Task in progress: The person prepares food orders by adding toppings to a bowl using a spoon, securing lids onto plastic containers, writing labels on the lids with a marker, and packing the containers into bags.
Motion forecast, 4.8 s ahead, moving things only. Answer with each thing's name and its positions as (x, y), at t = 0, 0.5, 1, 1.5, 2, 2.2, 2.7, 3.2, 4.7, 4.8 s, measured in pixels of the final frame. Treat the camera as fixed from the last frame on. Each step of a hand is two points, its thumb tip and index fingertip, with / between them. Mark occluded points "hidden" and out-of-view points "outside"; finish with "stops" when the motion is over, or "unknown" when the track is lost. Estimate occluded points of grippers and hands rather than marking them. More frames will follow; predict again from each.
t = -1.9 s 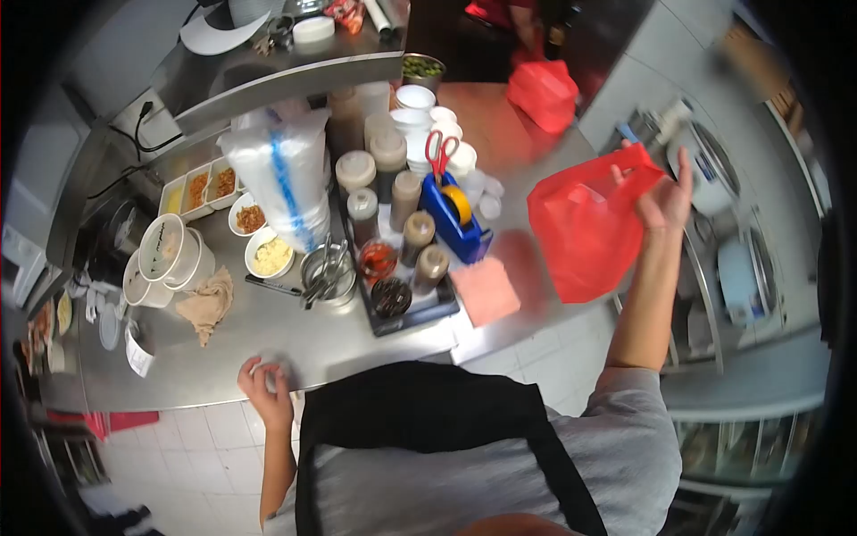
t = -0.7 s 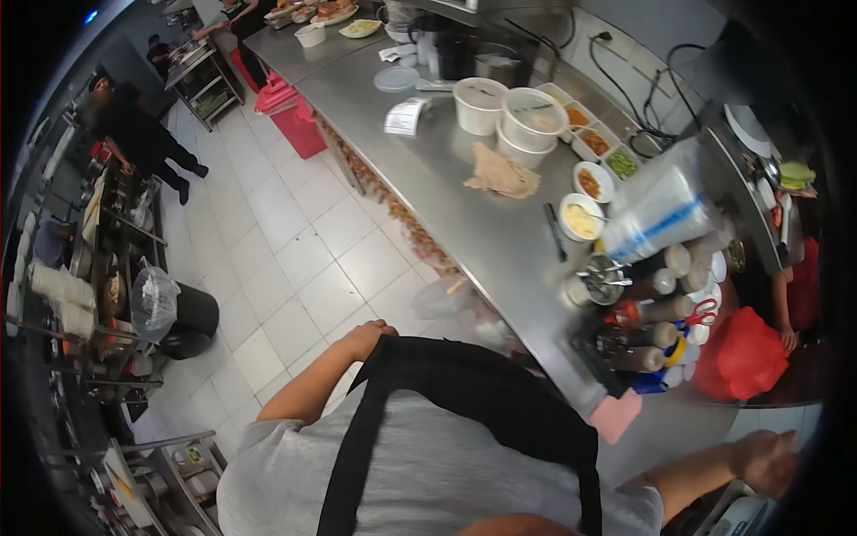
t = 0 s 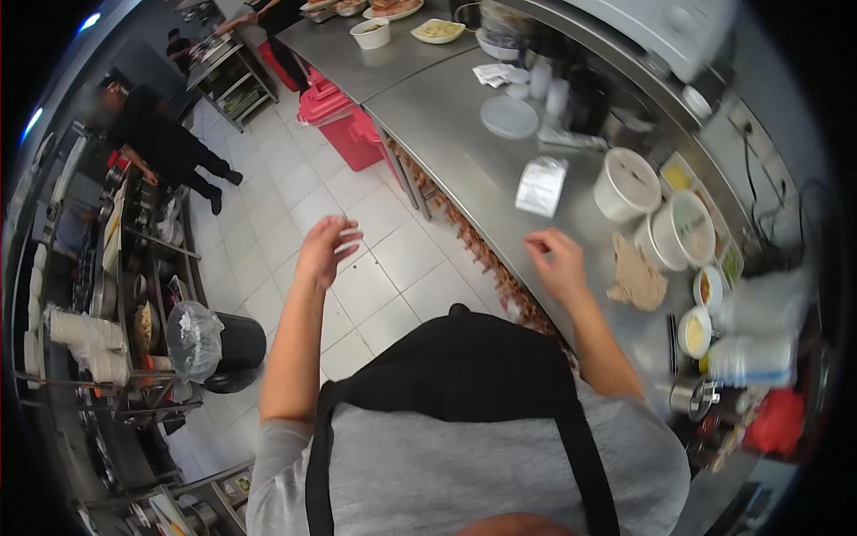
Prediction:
white takeout bowl of food: (371, 33) (371, 33) (374, 36) (353, 61) (537, 226) (572, 256) (657, 299) (674, 307) (727, 402) (729, 407)
small metal spoon: hidden hidden hidden hidden (735, 291) (735, 294) (693, 342) (706, 338) hidden hidden
left hand: (341, 217)/(346, 223) (362, 49)/(365, 56) (364, 36)/(364, 41) (329, 57)/(333, 59) (507, 193)/(508, 197) (544, 218)/(536, 222) (641, 268)/(638, 267) (660, 284)/(654, 282) (723, 364)/(719, 368) (728, 371)/(724, 375)
right hand: (532, 245)/(531, 238) (442, 166)/(441, 155) (457, 151)/(462, 145) (683, 304)/(686, 304) (717, 329)/(716, 331) (719, 329)/(719, 331) (687, 358)/(686, 359) (700, 355)/(696, 359) (720, 435)/(720, 434) (722, 436)/(721, 436)

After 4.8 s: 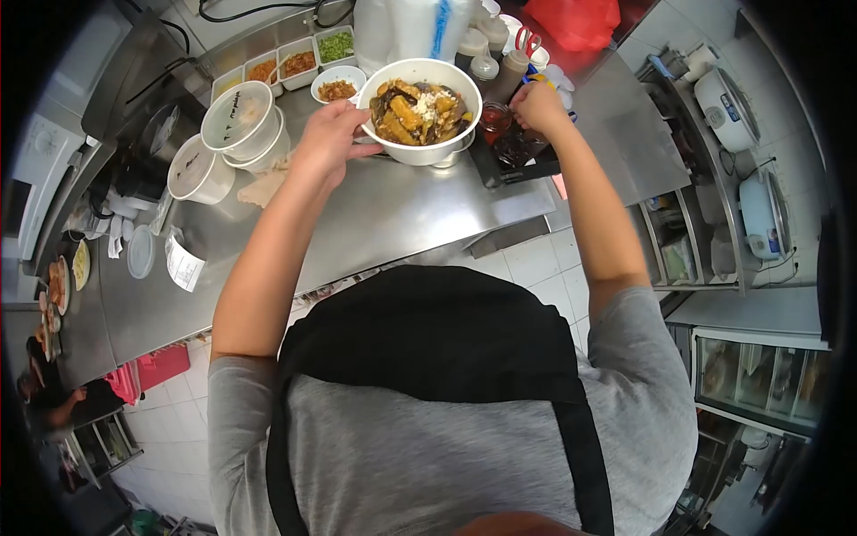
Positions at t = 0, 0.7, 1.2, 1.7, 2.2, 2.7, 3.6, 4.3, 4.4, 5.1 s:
white takeout bowl of food: (419, 111) (436, 100) (427, 107) (422, 111) (424, 111) (290, 227) (210, 260) stops
clear round plastic lid: (141, 252) (141, 252) (141, 252) (141, 252) (141, 252) (141, 252) (141, 252) (228, 249) stops
long-handled sauce spoon: (502, 109) (524, 127) (484, 68) (460, 57) (486, 76) (497, 106) hidden hidden hidden hidden
left hand: (366, 109)/(371, 115) (390, 95)/(393, 101) (380, 107)/(383, 108) (374, 115)/(377, 116) (373, 116)/(379, 117) (255, 253)/(259, 258) (132, 285)/(131, 291) (186, 262)/(181, 265) (189, 259)/(184, 261) (196, 263)/(188, 232)
right hand: (513, 106)/(514, 106) (559, 134)/(556, 135) (546, 73)/(543, 70) (520, 62)/(521, 53) (544, 85)/(541, 83) (513, 93)/(514, 91) (190, 213)/(181, 206) (230, 226)/(235, 214) (227, 228)/(230, 212) (226, 221)/(221, 209)

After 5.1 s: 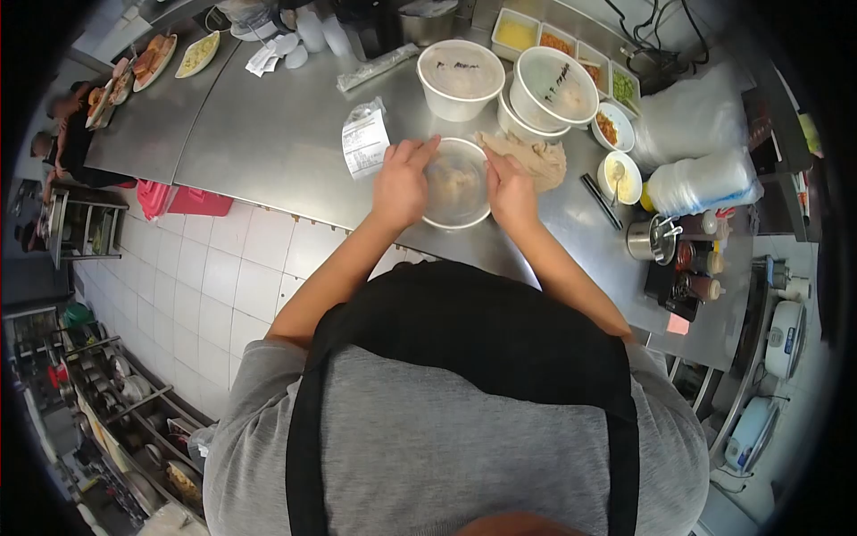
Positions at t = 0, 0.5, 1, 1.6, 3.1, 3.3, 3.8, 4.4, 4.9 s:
white takeout bowl of food: (454, 184) (454, 184) (454, 184) (454, 184) (454, 184) (454, 184) (454, 184) (524, 226) (530, 260)
clear round plastic lid: (454, 182) (447, 195) (577, 239) (577, 239) (577, 239) (577, 239) (577, 239) (525, 225) (530, 259)
strip of clear tape: hidden hidden hidden hidden (706, 307) (651, 276) (529, 237) hidden hidden
left hand: (417, 172)/(436, 138) (438, 188)/(447, 146) (564, 278)/(581, 232) (702, 374)/(700, 369) (714, 286)/(711, 271) (570, 247)/(534, 244) (476, 230)/(457, 215) (488, 213)/(500, 205) (507, 257)/(496, 249)
right hand: (488, 166)/(489, 150) (434, 212)/(461, 158) (732, 332)/(737, 338) (709, 266)/(711, 258) (710, 357)/(722, 344) (691, 281)/(703, 267) (571, 247)/(583, 221) (553, 234)/(551, 241) (574, 262)/(560, 246)

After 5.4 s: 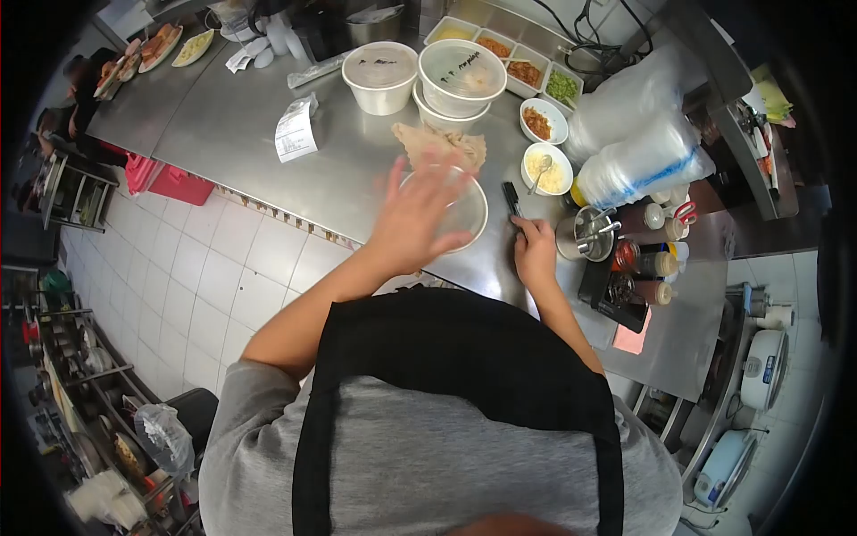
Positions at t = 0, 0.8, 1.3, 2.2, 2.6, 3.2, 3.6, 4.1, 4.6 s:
black marker: (514, 208) (560, 272) (467, 202) (472, 202) (474, 202) (481, 199) (487, 194) (495, 191) (517, 214)
left hand: (470, 236)/(468, 167) (494, 304)/(487, 318) (436, 289)/(444, 265) (436, 290)/(443, 266) (437, 290)/(441, 266) (438, 290)/(442, 265) (437, 290)/(441, 266) (435, 289)/(443, 266) (448, 264)/(439, 255)
right hand: (522, 237)/(517, 221) (568, 259)/(528, 276) (439, 189)/(443, 200) (441, 188)/(448, 202) (444, 192)/(452, 203) (455, 186)/(464, 198) (463, 180)/(470, 194) (474, 176)/(479, 192) (501, 191)/(505, 212)

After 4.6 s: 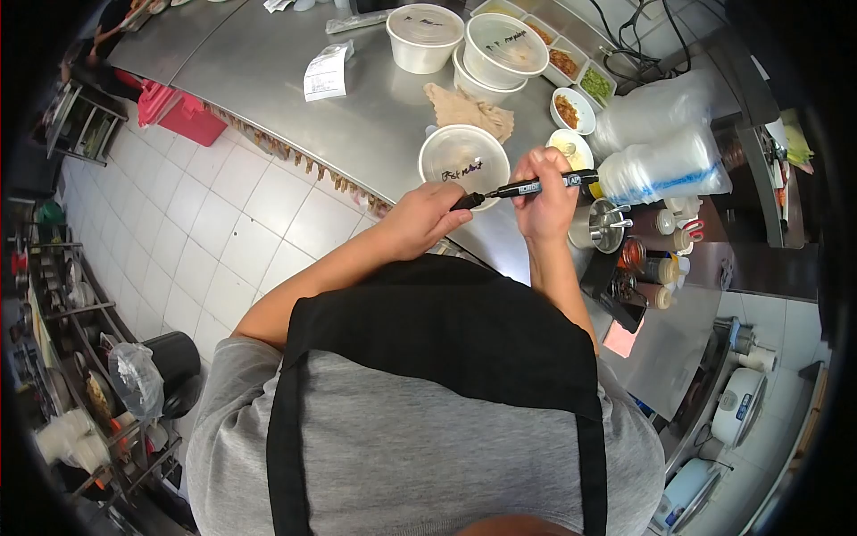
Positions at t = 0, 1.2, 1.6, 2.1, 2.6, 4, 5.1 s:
white takeout bowl of food: (463, 166) (440, 156) outside (420, 9) stops
clear round plastic lid: (463, 165) (441, 154) outside outside stops
black marker: (541, 185) (525, 214) stops
beige wiping cloth: (470, 111) (470, 111) (462, 117) (417, 197) (457, 137) stops
left hand: (469, 217)/(460, 209) (420, 121)/(420, 121) outside outside (264, 245)/(260, 233) (254, 347)/(251, 333) (129, 225)/(154, 199)
right hand: (537, 153)/(537, 174) (528, 227)/(537, 226) (464, 121)/(463, 107) (421, 203)/(419, 193) (482, 130)/(493, 122) (418, 200)/(426, 196) (376, 286)/(393, 265)

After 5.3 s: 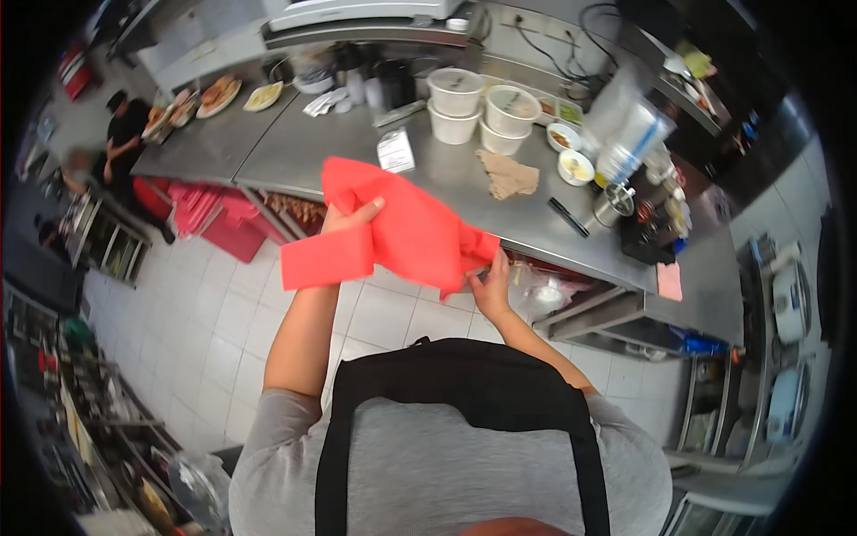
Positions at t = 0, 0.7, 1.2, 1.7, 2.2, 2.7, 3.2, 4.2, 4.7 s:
empty red plastic bag: (402, 230) (419, 305) (406, 306) (413, 308) (422, 310) (417, 307) (408, 306) (387, 289) (396, 298)
left hand: (380, 199)/(380, 187) (434, 340)/(443, 322) (423, 338)/(431, 324) (408, 340)/(408, 309) (414, 301)/(415, 298) (414, 288)/(417, 283) (405, 288)/(409, 286) (383, 268)/(393, 262) (307, 259)/(318, 253)
right hand: (473, 271)/(492, 245) (442, 332)/(447, 303) (419, 336)/(419, 307) (419, 309)/(420, 293) (429, 281)/(440, 282) (425, 283)/(428, 275) (418, 290)/(423, 280) (396, 289)/(400, 261) (483, 328)/(485, 316)

